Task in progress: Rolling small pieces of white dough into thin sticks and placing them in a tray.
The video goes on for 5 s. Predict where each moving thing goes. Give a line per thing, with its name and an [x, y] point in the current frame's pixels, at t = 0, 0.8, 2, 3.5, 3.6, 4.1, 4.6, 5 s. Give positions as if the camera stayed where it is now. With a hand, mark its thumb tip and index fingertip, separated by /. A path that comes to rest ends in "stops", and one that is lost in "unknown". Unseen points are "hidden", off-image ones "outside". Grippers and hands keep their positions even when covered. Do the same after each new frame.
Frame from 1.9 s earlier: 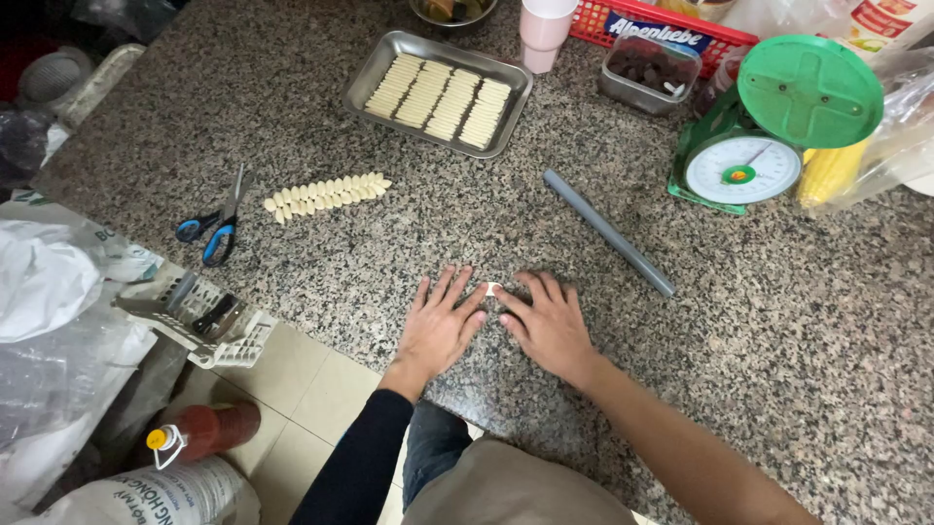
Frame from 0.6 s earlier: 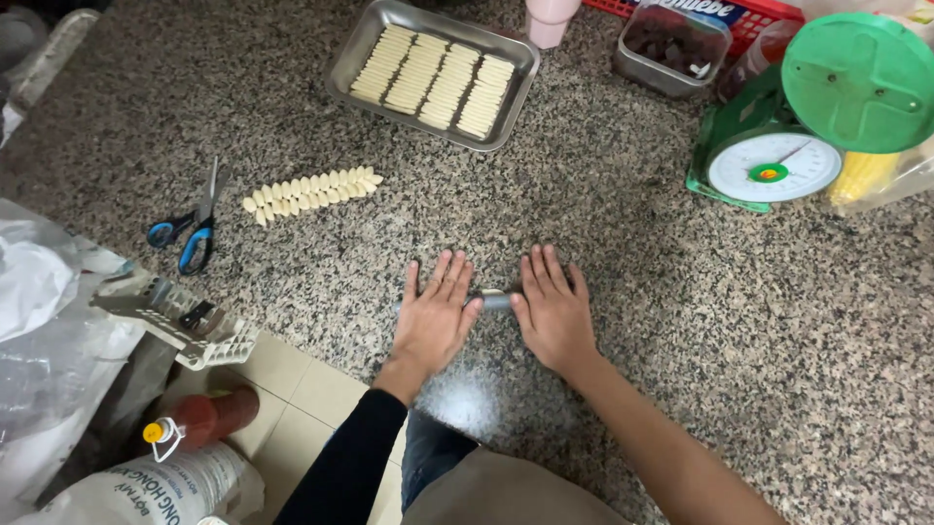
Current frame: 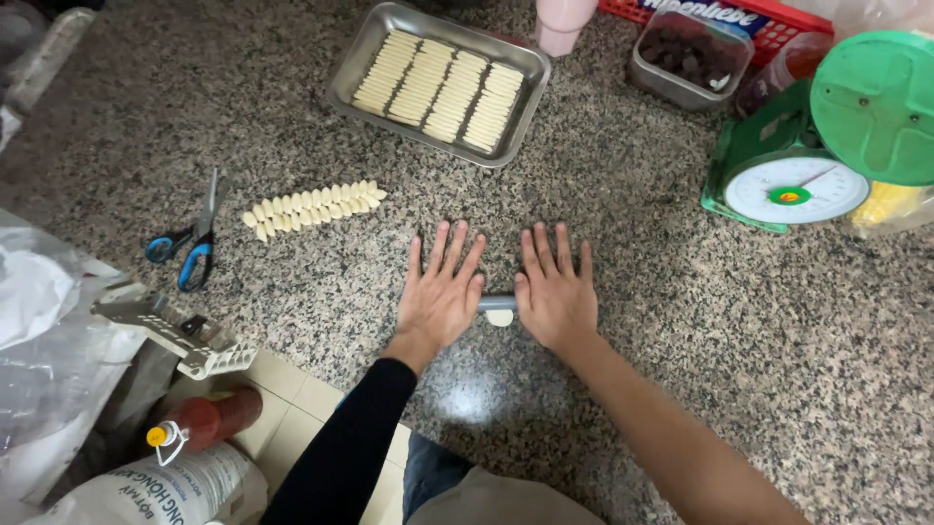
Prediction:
grey-blue rolling pin: [498, 302] [488, 321] [450, 322] [419, 309] stops
left hand: [479, 276]/[479, 234] [472, 323]/[464, 291] [422, 337]/[428, 308] [492, 351]/[485, 316] [492, 354]/[485, 320] [489, 355]/[482, 320] [490, 357]/[484, 320] [493, 357]/[486, 327]
right hand: [521, 275]/[528, 232] [516, 314]/[522, 299] [534, 339]/[541, 303] [510, 353]/[501, 323] [506, 358]/[500, 327] [503, 358]/[500, 327] stops

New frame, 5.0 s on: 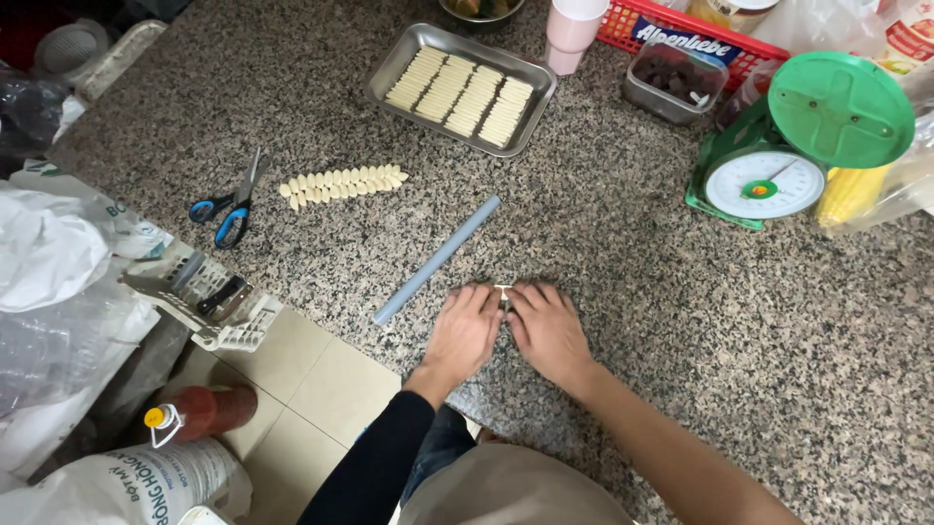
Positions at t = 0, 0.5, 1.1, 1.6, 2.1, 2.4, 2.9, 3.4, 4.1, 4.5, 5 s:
left hand: [499, 313]/[494, 288] [499, 323]/[494, 289] [501, 321]/[494, 293] [499, 327]/[494, 298] [501, 332]/[493, 301] [494, 311]/[497, 291] [499, 319]/[505, 294] [503, 314]/[498, 276] [510, 336]/[501, 297] [511, 313]/[505, 276] [506, 309]/[500, 270]
right hand: [510, 318]/[510, 292] [514, 323]/[513, 294] [515, 326]/[512, 298] [513, 332]/[511, 301] [511, 332]/[510, 304] [517, 308]/[512, 290] [524, 323]/[520, 301] [517, 315]/[516, 280] [513, 340]/[513, 300] [521, 306]/[521, 274] [523, 314]/[524, 275]

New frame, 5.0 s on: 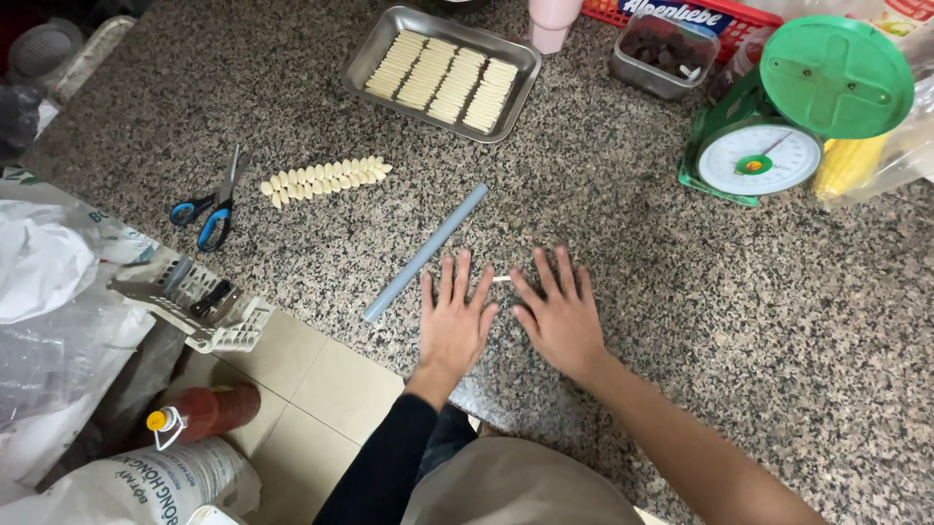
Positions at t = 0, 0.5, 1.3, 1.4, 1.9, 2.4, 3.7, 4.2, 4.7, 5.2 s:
small white dough piece: [502, 279] [502, 274] [499, 285] [503, 283] [506, 282] [492, 251] [479, 115] [474, 121] stops
left hand: [495, 304]/[488, 264] [505, 292]/[491, 256] [491, 317]/[479, 277] [506, 319]/[496, 281] [490, 296]/[486, 269] [472, 246]/[473, 243] [462, 98]/[463, 102] [384, 80]/[387, 83] [239, 191]/[245, 184] [263, 191]/[259, 185]
right hand: [513, 307]/[513, 268] [506, 294]/[507, 259] [515, 327]/[515, 285] [506, 321]/[503, 282] [526, 299]/[528, 268] [511, 259]/[512, 249] [488, 107]/[494, 106] [477, 98]/[481, 93] [319, 163]/[313, 150] [294, 209]/[266, 186]

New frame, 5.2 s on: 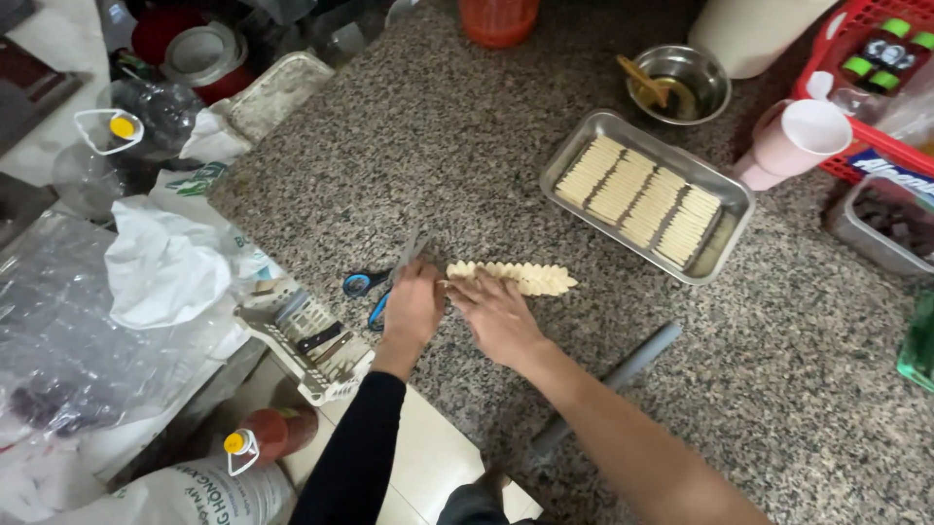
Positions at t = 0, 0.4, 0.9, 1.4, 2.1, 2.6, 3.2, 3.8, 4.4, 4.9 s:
grey-blue rolling pin: [606, 389] [606, 389] [606, 389] [606, 389] [606, 389] [607, 387] [673, 431] [685, 409] [677, 397] [682, 413]
small white dough piece: [442, 283] [446, 299] [637, 382] [701, 429] stops
left hand: [439, 285]/[435, 277] [443, 308]/[439, 302] [645, 394]/[648, 379] [698, 428]/[706, 409] [713, 473]/[704, 425] [657, 434]/[661, 396] [698, 456]/[697, 411] [701, 384]/[692, 343] [680, 414]/[677, 384] [694, 385]/[680, 342]
right hand: [479, 320]/[452, 288] [468, 310]/[468, 285] [651, 395]/[646, 365] [753, 479]/[753, 444] [719, 479]/[723, 433] [728, 482]/[734, 433] [743, 460]/[742, 429] [740, 393]/[746, 354] [732, 436]/[735, 401] [747, 394]/[751, 370]

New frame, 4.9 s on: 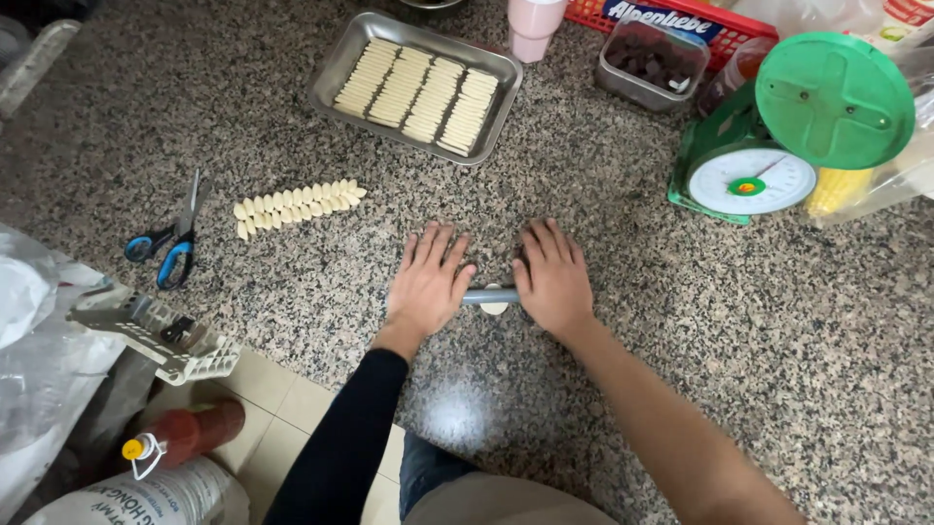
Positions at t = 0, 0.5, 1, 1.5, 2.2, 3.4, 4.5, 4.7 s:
grey-blue rolling pin: [482, 296] [485, 326] [421, 300] [415, 283] stops
left hand: [472, 265]/[462, 230] [478, 319]/[474, 284] [405, 323]/[405, 289] [490, 339]/[492, 307] [488, 318]/[486, 284] [488, 322]/[485, 294] [489, 336]/[485, 302] [489, 345]/[486, 311]
right hand: [518, 260]/[524, 238] [524, 304]/[529, 269] [517, 330]/[516, 302] [512, 344]/[506, 312] [504, 329]/[505, 293] [502, 335]/[500, 302] [501, 343]/[500, 309] [502, 349]/[502, 316]

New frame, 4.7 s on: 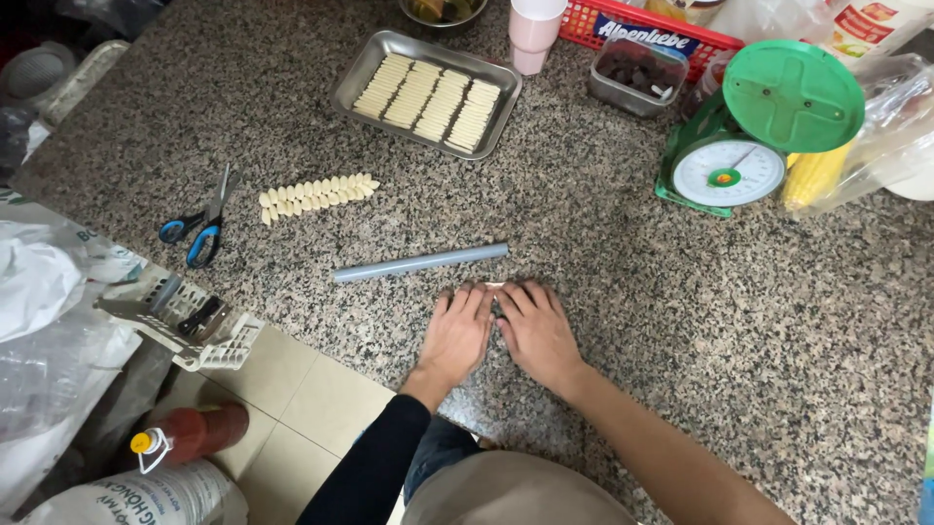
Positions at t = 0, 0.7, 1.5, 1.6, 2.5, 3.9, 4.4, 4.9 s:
small white dough piece: [495, 284] [494, 290] [494, 296] [494, 296] [497, 306] [530, 308] [530, 316] [531, 317]
left hand: [489, 319]/[486, 288] [489, 325]/[483, 292] [488, 322]/[482, 296] [490, 327]/[485, 296] [483, 318]/[482, 299] [516, 336]/[516, 299] [531, 349]/[524, 311] [519, 349]/[518, 313]
right hand: [501, 323]/[501, 293] [502, 327]/[500, 294] [504, 326]/[502, 297] [502, 331]/[502, 299] [510, 314]/[507, 297] [538, 345]/[540, 304] [531, 355]/[532, 317] [544, 354]/[540, 313]

